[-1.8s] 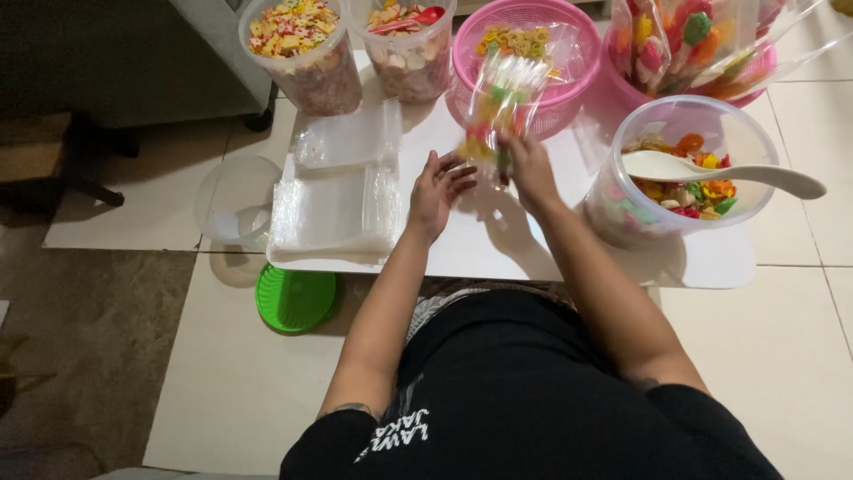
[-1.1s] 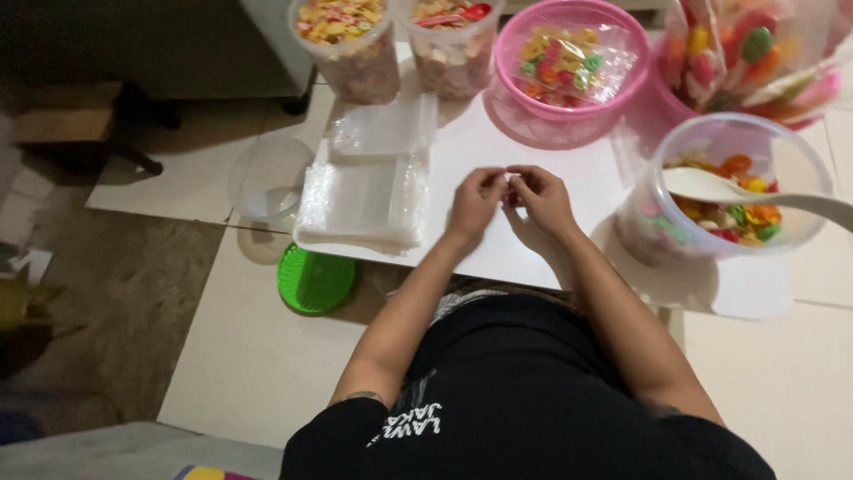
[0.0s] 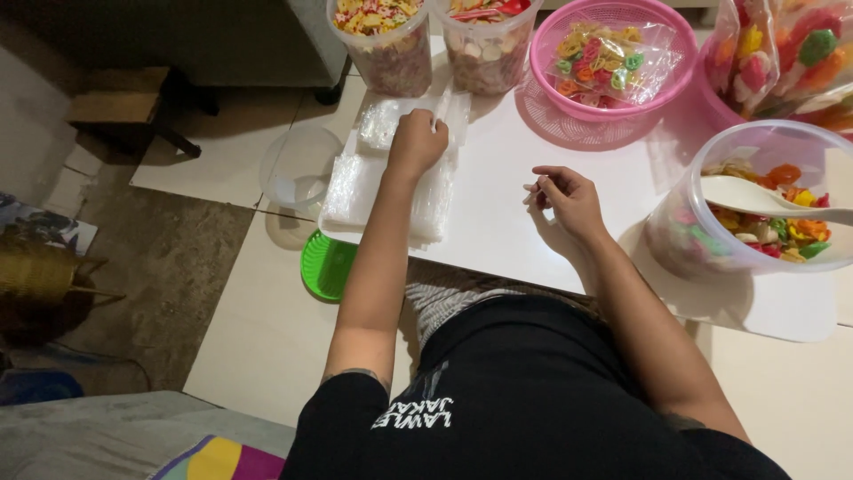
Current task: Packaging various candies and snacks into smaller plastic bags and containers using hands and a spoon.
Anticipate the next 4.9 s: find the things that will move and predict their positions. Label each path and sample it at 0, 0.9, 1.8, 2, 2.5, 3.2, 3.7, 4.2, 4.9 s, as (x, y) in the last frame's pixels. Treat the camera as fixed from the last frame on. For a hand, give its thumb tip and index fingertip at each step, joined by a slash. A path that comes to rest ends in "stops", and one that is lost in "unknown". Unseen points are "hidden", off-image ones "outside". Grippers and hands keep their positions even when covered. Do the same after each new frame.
small clear plastic bag: (426, 120) (491, 151) (512, 197) (513, 195) (513, 194) (514, 196) (515, 196) (524, 190) (521, 199)
left hand: (436, 124)/(434, 138) (483, 107)/(483, 85) (520, 170)/(506, 149) (519, 171)/(512, 149) (554, 210)/(531, 159) (536, 203)/(536, 156) (543, 212)/(544, 160) (544, 219)/(521, 170) (537, 222)/(530, 172)
right hand: (538, 180)/(533, 171) (542, 181)/(536, 174) (549, 176)/(546, 169) (540, 181)/(545, 161) (550, 184)/(557, 171) (540, 188)/(552, 175) (546, 180)/(550, 180) (564, 174)/(562, 177) (534, 195)/(544, 197)

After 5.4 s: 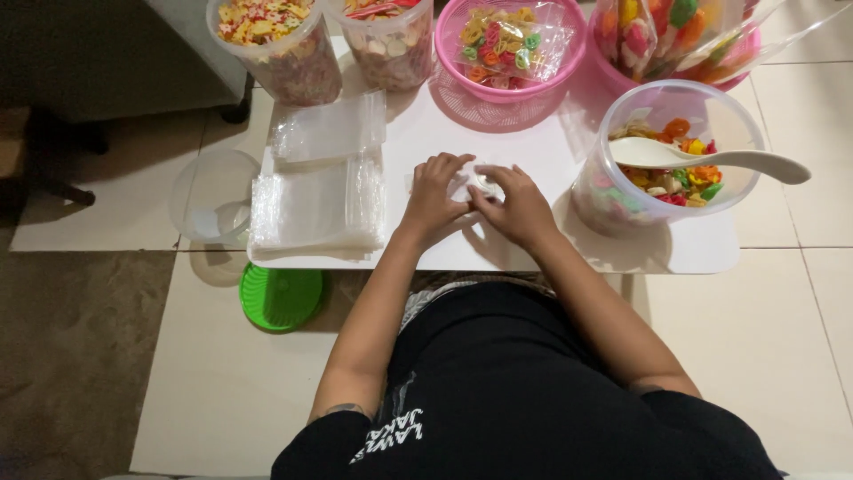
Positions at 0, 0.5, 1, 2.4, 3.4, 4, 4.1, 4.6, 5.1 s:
clear tub of colorful ring snacks: (669, 160) (668, 159) (597, 149) stops
large white plastic spoon: (700, 159) (700, 159) (700, 159) (614, 145) (634, 128) (569, 108) (561, 108) (584, 88) (610, 136)
left hand: (482, 205)/(474, 159) (492, 190)/(465, 141) (491, 188)/(462, 137) (489, 184)/(462, 135) (486, 188)/(466, 140) (479, 187)/(455, 137) stops
right hand: (473, 191)/(475, 171) (596, 172)/(614, 175) (537, 181)/(539, 179) (619, 151)/(623, 145) (639, 130)/(651, 144) (575, 104)/(577, 107) (566, 103)/(569, 112) (589, 93)/(592, 86) (614, 141)/(623, 135)

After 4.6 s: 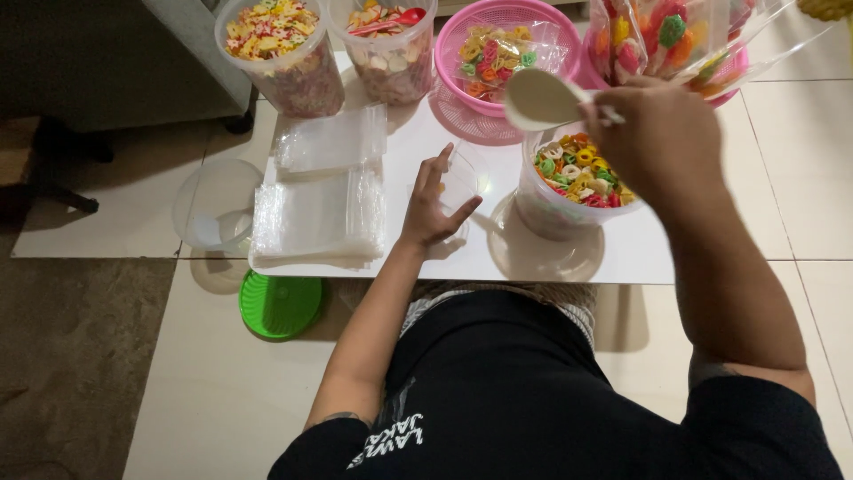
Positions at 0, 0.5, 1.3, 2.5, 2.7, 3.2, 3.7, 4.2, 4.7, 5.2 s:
clear tub of colorful ring snacks: (582, 168) (582, 168) (582, 168) (582, 168) (582, 168) (576, 189) stops
large white plastic spoon: (576, 104) (602, 150) (615, 134) (597, 156) (597, 158) (585, 188) (588, 195) (596, 180) (603, 168) (600, 176)
right hand: (581, 109)/(584, 102) (606, 154)/(614, 149) (618, 134)/(634, 150) (595, 160)/(604, 157) (599, 162)/(605, 158) (591, 194)/(593, 185) (588, 196)/(603, 194) (600, 182)/(615, 197) (605, 168)/(621, 190) (604, 179)/(614, 181)

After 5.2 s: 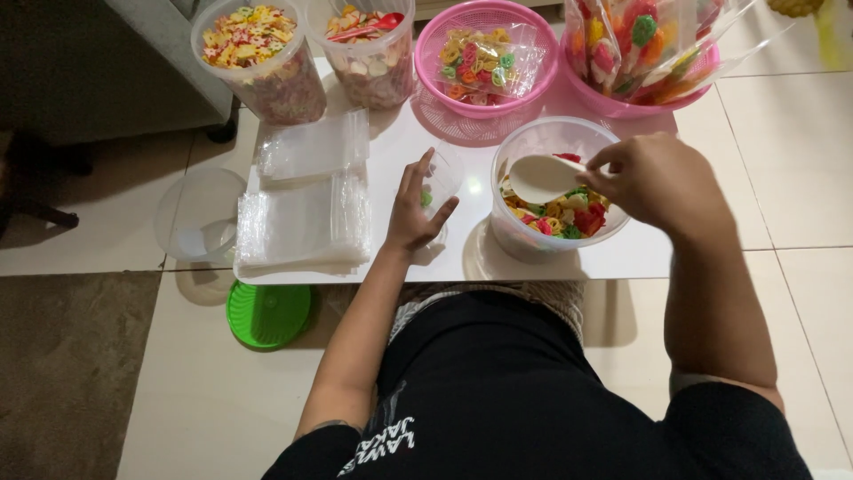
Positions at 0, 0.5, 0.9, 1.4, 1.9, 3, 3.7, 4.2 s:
small clear plastic bag: (436, 187) (434, 186) (434, 186) (416, 173) (412, 188) (431, 192) stops
clear tub of colorful ring snacks: (557, 188) (534, 176) stops
large white plastic spoon: (578, 175) (545, 167) (554, 171) (564, 168) (571, 162) (574, 156) (569, 142) (520, 135)
left hand: (456, 198)/(433, 151) (456, 198)/(431, 149) (456, 199)/(430, 149) (427, 181)/(418, 147) (369, 160)/(428, 147) (461, 206)/(431, 154) (458, 209)/(430, 158) (453, 205)/(420, 151)
right hand: (583, 177)/(592, 179) (554, 173)/(556, 169) (564, 179)/(570, 173) (563, 169)/(588, 190) (571, 164)/(587, 177) (575, 159)/(589, 170) (569, 147)/(586, 161) (520, 136)/(528, 139)

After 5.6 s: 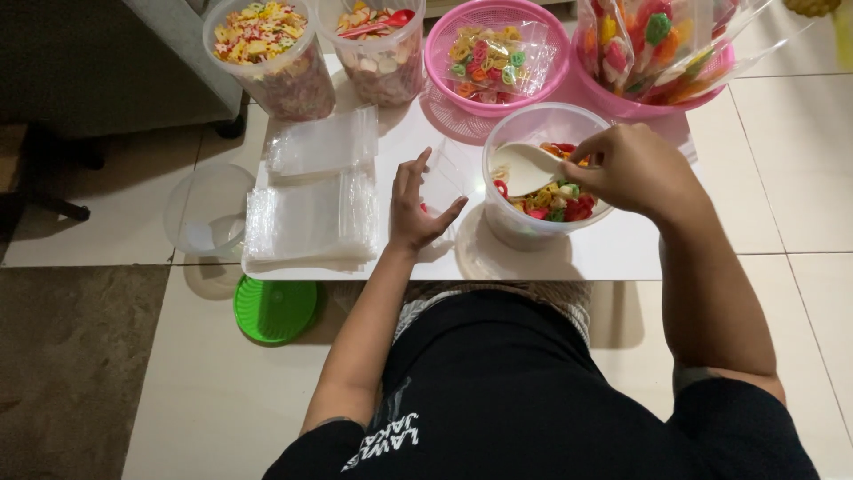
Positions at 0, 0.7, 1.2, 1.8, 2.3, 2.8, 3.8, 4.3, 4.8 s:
large white plastic spoon: (558, 168) (569, 156) (529, 128) (565, 157) (561, 173) (574, 145) (561, 183) (572, 178) (562, 127)
right hand: (561, 176)/(571, 171) (568, 158)/(582, 169) (529, 145)/(534, 135) (575, 162)/(575, 158) (564, 174)/(573, 181) (575, 148)/(580, 156) (562, 189)/(571, 186) (571, 180)/(587, 184) (565, 132)/(575, 138)

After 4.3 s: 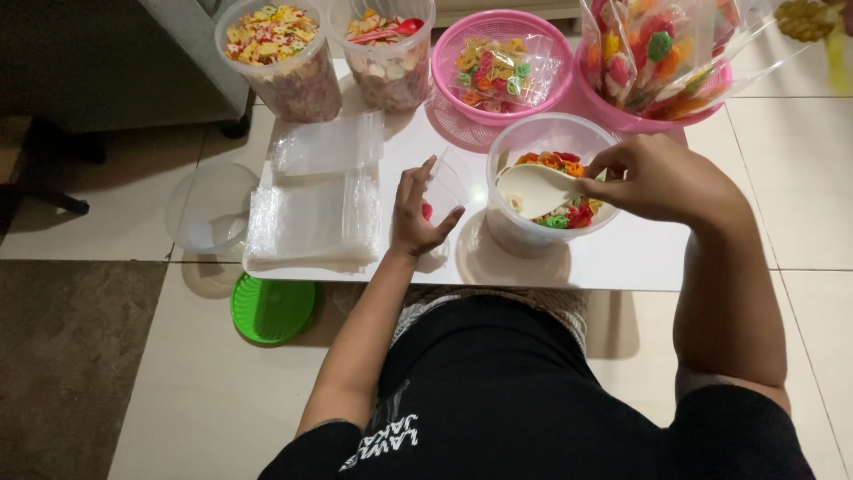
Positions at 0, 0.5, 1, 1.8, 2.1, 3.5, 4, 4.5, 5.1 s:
clear tub of colorful ring snacks: (552, 184) (552, 184) (552, 184) (562, 178) (618, 162) (631, 161) stops
large white plastic spoon: (574, 187) (566, 137) (558, 125) (648, 158) stops
left hand: (463, 209)/(434, 160) (463, 208)/(433, 160) (461, 209)/(431, 156) (466, 208)/(431, 156) (471, 200)/(427, 150) (450, 181)/(445, 163) (461, 188)/(452, 173) (464, 195)/(452, 179) (457, 186)/(453, 175)
right hand: (574, 188)/(589, 192) (570, 140)/(579, 147) (562, 139)/(568, 130) (514, 222)/(522, 210) (573, 197)/(580, 173) (454, 206)/(455, 194) (454, 202)/(452, 193) (454, 211)/(454, 194) (453, 213)/(452, 199)

